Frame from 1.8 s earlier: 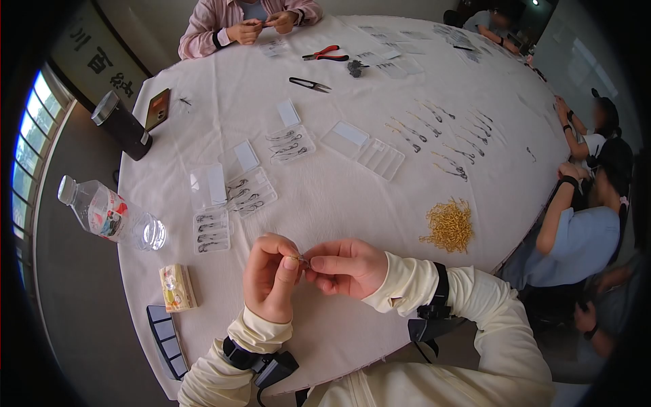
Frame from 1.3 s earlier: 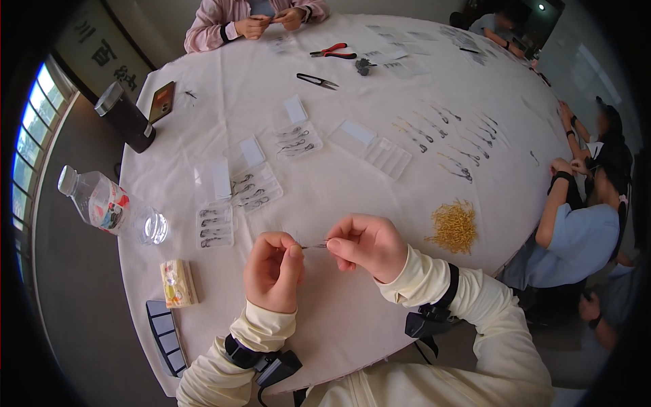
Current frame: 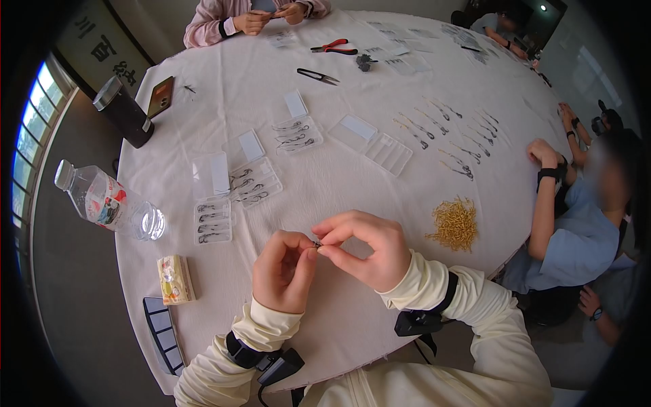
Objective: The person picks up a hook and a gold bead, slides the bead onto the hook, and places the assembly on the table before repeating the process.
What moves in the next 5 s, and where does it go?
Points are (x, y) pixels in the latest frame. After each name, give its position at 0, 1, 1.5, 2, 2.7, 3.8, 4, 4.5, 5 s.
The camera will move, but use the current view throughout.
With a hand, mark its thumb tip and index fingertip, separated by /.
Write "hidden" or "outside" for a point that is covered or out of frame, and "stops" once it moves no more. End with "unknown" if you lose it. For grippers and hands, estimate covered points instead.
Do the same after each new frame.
small metal fishing hook assembly with gold piece: (316, 245) (330, 254) (320, 251) (321, 251) (337, 263) (324, 258) (318, 253) (315, 252) (312, 251)
left hand: (310, 250)/(307, 249) (321, 261)/(325, 258) (314, 251)/(312, 250) (313, 251)/(311, 250) (326, 267)/(328, 265) (311, 251)/(311, 251) (307, 250)/(309, 249) (299, 248)/(301, 247) (298, 244)/(298, 242)
right hand: (327, 246)/(332, 240) (334, 259)/(336, 242) (344, 235)/(343, 236) (333, 239)/(326, 260) (334, 246)/(331, 262) (328, 251)/(325, 254) (329, 255)/(327, 256) (326, 247)/(322, 247) (322, 259)/(324, 253)

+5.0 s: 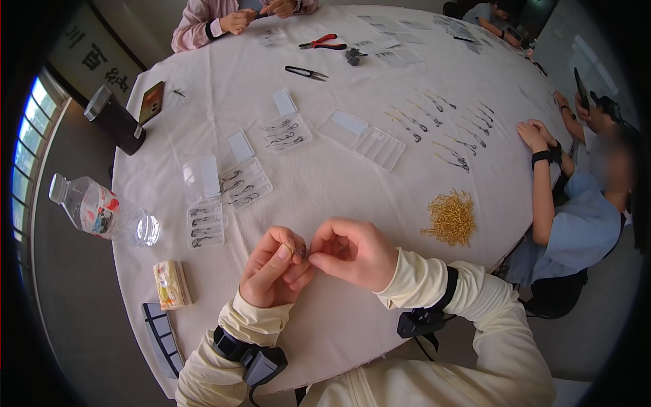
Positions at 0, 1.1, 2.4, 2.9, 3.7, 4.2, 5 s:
left hand: (287, 246)/(287, 244) (287, 249)/(291, 244) (291, 254)/(295, 251) (295, 253)/(298, 252) (299, 253)/(303, 253) stops
right hand: (313, 260)/(315, 254) (319, 246)/(325, 242) (320, 252)/(320, 244) (318, 257)/(315, 246) (325, 260)/(328, 251) (317, 260)/(317, 254) (322, 247)/(326, 245)

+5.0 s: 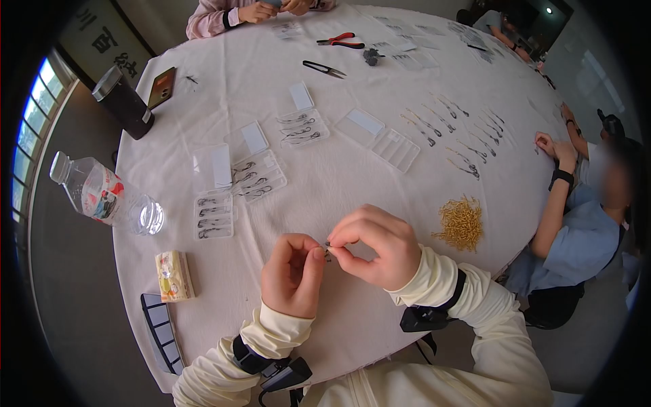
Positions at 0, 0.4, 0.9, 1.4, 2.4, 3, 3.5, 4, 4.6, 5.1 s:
small metal fishing hook assembly with gold piece: (328, 250) (331, 252) (335, 250) (327, 249) (337, 249) (341, 249) (339, 251) (340, 241) (348, 230) (330, 245)
left hand: (316, 249)/(315, 250) (320, 253)/(319, 251) (328, 257)/(326, 255) (312, 245)/(312, 242) (331, 260)/(329, 258) (333, 258)/(329, 257) (332, 257)/(336, 249) (331, 257)/(331, 253) (330, 251)/(332, 247) (319, 244)/(320, 242)
right hand: (338, 245)/(344, 243) (341, 247)/(347, 243) (351, 241)/(363, 236) (350, 235)/(340, 234) (342, 237)/(335, 251) (344, 227)/(338, 236) (342, 235)/(335, 237) (348, 230)/(339, 229) (365, 207)/(355, 209) (355, 224)/(354, 215)

